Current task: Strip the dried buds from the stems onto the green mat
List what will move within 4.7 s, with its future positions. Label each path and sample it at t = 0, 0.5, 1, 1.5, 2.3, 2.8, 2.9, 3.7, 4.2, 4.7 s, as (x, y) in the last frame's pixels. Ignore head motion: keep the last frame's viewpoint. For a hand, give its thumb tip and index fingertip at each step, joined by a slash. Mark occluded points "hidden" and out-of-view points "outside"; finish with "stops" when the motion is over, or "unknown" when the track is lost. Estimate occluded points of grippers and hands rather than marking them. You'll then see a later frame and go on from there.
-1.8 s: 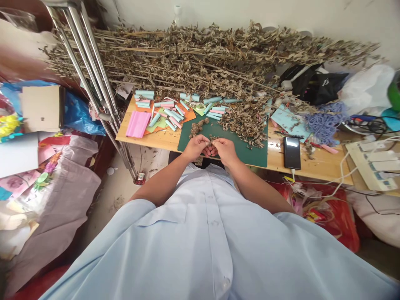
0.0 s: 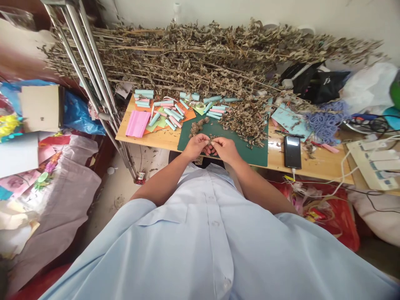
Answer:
right hand: (210, 142)/(210, 145) (214, 139)/(213, 142) (217, 142)/(213, 143) (212, 144)/(210, 140) (212, 143)/(209, 141) (213, 145)/(212, 149) (213, 145)/(211, 148) (213, 141)/(210, 142) (213, 142)/(210, 137) (214, 143)/(209, 144)

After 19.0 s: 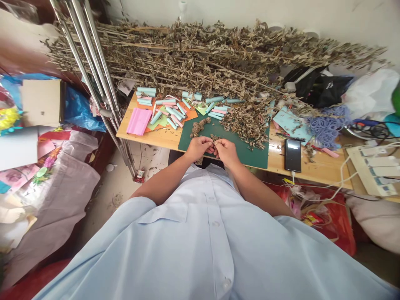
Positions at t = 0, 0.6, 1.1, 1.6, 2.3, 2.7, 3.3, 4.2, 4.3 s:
left hand: (213, 143)/(213, 142) (213, 143)/(213, 142) (213, 144)/(214, 143) (214, 144)/(213, 145) (211, 146)/(216, 148) (211, 145)/(214, 147) (211, 144)/(214, 141) (211, 140)/(220, 130) (210, 140)/(219, 127)
right hand: (215, 143)/(213, 146) (216, 143)/(214, 145) (216, 146)/(213, 148) (216, 145)/(213, 147) (216, 144)/(213, 148) (216, 145)/(213, 147) (219, 143)/(215, 141) (228, 144)/(224, 141) (229, 144)/(225, 141)

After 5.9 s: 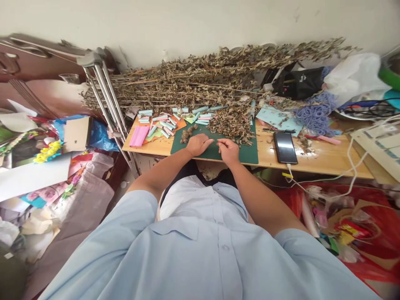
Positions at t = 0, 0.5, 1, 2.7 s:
small clump of dried buds and leaves: hidden (203, 145) (201, 145) (191, 145)
left hand: (213, 140)/(208, 146) (195, 127)/(205, 135) (186, 139)/(193, 135) (189, 132)/(202, 134)
right hand: (220, 143)/(217, 141) (220, 144)/(217, 142) (202, 149)/(204, 140) (195, 142)/(192, 133)

